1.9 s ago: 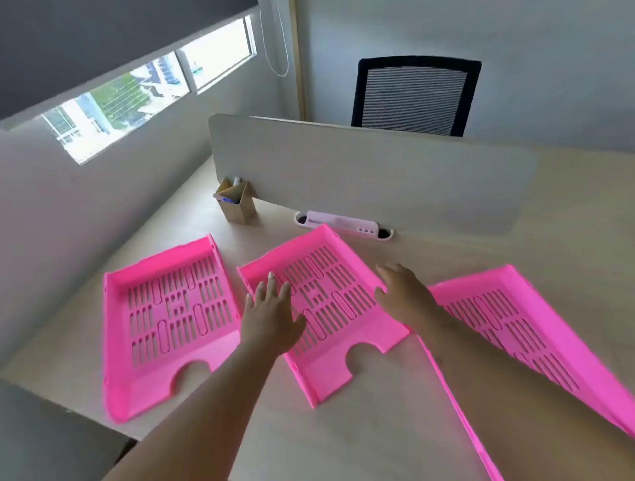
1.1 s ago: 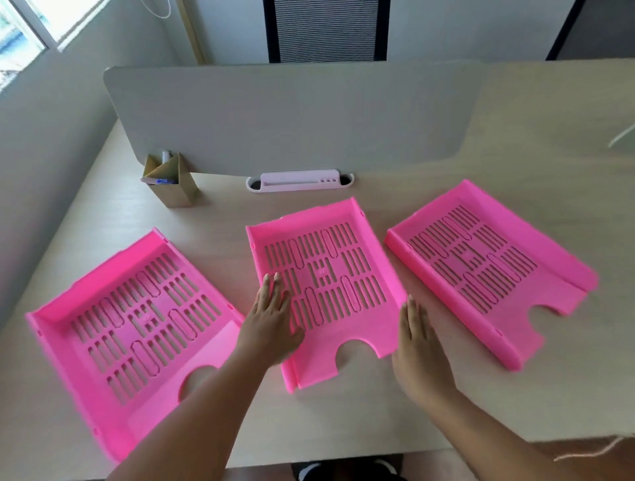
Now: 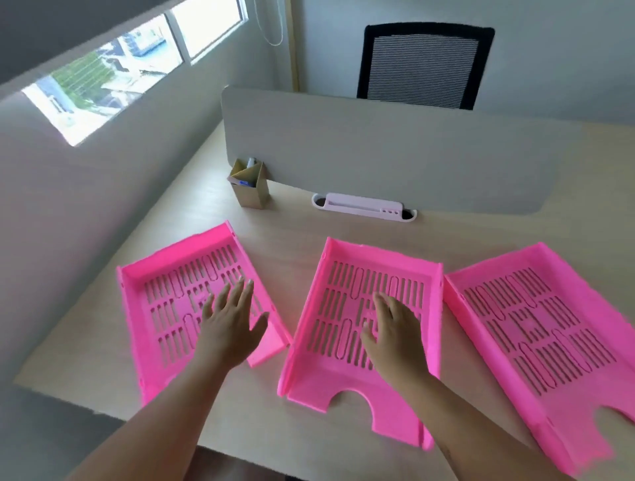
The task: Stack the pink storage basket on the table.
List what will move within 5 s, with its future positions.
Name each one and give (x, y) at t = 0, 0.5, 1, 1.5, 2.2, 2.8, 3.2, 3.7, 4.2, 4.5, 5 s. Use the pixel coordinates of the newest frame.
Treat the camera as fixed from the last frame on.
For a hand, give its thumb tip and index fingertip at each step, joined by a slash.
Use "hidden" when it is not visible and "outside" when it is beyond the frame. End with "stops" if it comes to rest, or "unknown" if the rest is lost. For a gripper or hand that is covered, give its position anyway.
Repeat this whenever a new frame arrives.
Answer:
pink plastic storage basket: (196, 305) (199, 309) (182, 289) (281, 252) (365, 309) (369, 311) (373, 315) (350, 297) (345, 288) stops
pink plastic storage basket: (538, 335) (538, 335) (538, 335) (538, 335) (538, 335) (538, 335) (538, 335) (538, 335) (538, 335) (538, 335) (511, 331)
left hand: (267, 311)/(249, 281) (136, 359)/(115, 347) (106, 320)/(118, 320) (203, 254)/(215, 258) (293, 305)/(296, 316) (301, 300)/(303, 321) (309, 305)/(319, 311) (286, 296)/(308, 321) (278, 284)/(298, 310) (282, 246)/(285, 256) (430, 248)/(411, 236)
right hand: (370, 328)/(377, 301) (252, 294)/(259, 279) (243, 273)/(235, 265) (355, 250)/(354, 246) (445, 341)/(436, 338) (449, 340)/(444, 338) (453, 353)/(439, 357) (428, 321)/(409, 329) (415, 313)/(406, 324) (437, 277)/(437, 287) (587, 277)/(568, 287)

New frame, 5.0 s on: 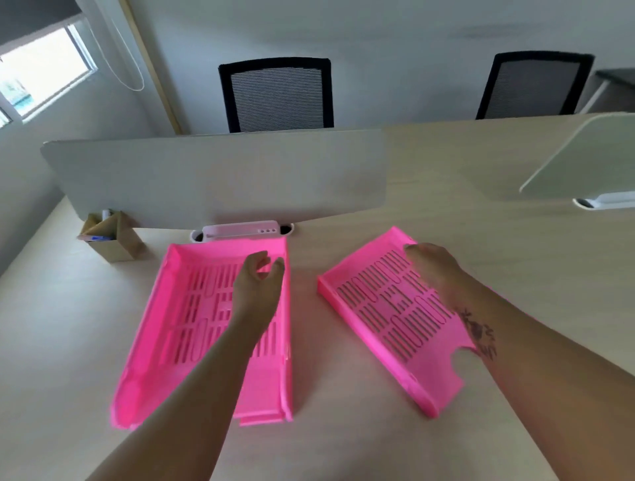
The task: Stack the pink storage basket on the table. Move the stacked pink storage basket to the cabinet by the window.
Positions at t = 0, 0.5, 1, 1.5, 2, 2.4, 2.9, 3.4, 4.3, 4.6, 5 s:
pink plastic storage basket: (223, 325) (223, 325) (223, 325) (223, 325) (223, 325) (223, 325) (223, 325) (230, 332) (214, 315) (120, 373) outside
pink plastic storage basket: (213, 315) (213, 315) (213, 315) (213, 315) (213, 315) (213, 315) (213, 315) (223, 319) (197, 281) (76, 344) hidden
pink plastic storage basket: (399, 309) (402, 309) (406, 294) (256, 271) (226, 303) (227, 301) (226, 299) (224, 301) (178, 239) (14, 302) hidden
left hand: (278, 260)/(266, 252) (372, 322)/(358, 320) (363, 307)/(370, 310) (169, 281)/(187, 282) (132, 310)/(145, 312) (129, 312)/(156, 317) (129, 314)/(160, 322) (126, 395)/(157, 380) (53, 313)/(97, 308) outside unknown
right hand: (409, 251)/(401, 263) (483, 283)/(479, 288) (490, 286)/(496, 285) (332, 261)/(344, 279) (280, 309)/(286, 334) (280, 302)/(282, 314) (278, 302)/(274, 305) (242, 381)/(272, 355) (249, 271)/(245, 270) (147, 305)/(147, 310) unknown

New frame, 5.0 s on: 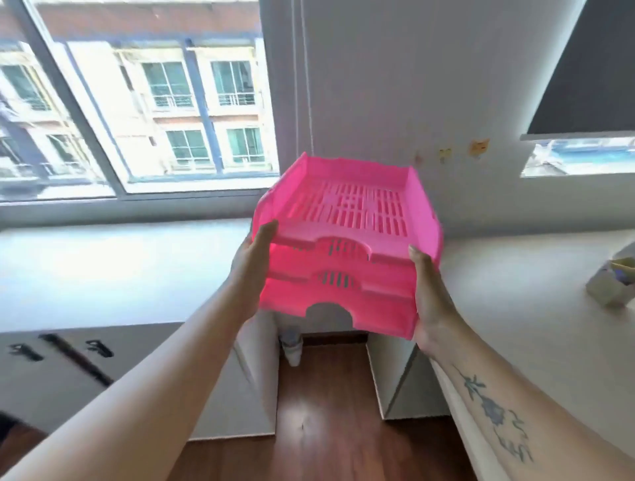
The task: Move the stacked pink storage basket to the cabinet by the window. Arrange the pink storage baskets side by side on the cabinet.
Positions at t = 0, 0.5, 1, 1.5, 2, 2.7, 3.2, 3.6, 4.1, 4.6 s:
pink plastic storage basket: (340, 283) (133, 276) (110, 271) (111, 267) (111, 267) (111, 267) (111, 267) (111, 267) (111, 267) (104, 262)
pink plastic storage basket: (343, 248) (125, 248) (101, 251) (109, 245) (109, 245) (109, 245) (109, 245) (105, 248) (140, 229) (229, 239)
pink plastic storage basket: (348, 210) (110, 212) (79, 224) (80, 223) outside outside stops
left hand: (274, 219)/(290, 231) (2, 244)/(39, 244) outside/(1, 258) outside/(7, 246) outside outside outside (19, 247)/(27, 247) (48, 225)/(58, 240) (114, 287)/(110, 275)
right hand: (412, 245)/(394, 248) (145, 227)/(152, 228) (106, 244)/(125, 242) (122, 215)/(109, 215) outside outside/(15, 268) outside/(17, 203) (129, 228)/(141, 225) (186, 218)/(178, 218) (256, 230)/(254, 229)

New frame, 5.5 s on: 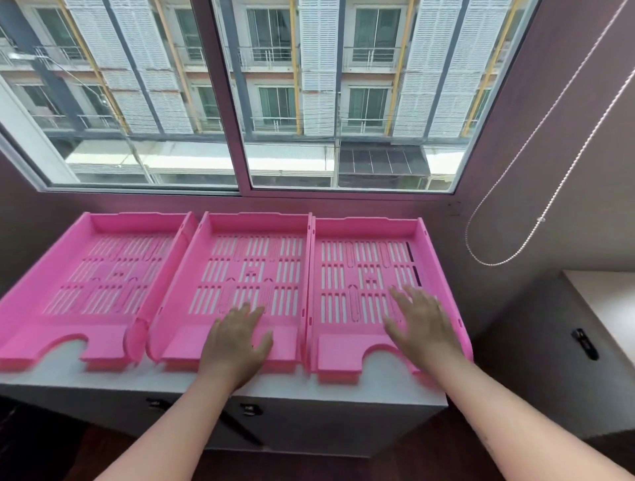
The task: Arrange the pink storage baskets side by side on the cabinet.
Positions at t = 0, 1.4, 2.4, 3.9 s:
pink plastic storage basket: (248, 283) (229, 269) (217, 264) (222, 273)
pink plastic storage basket: (373, 288) (363, 273) stops
pink plastic storage basket: (111, 280) (111, 280) (108, 262) (100, 266)
left hand: (270, 332)/(262, 304) (209, 310)/(204, 285) (135, 307)/(151, 293) (142, 346)/(83, 333)
right hand: (386, 314)/(393, 284) (290, 279)/(302, 263) (187, 312)/(214, 285) (259, 358)/(315, 347)

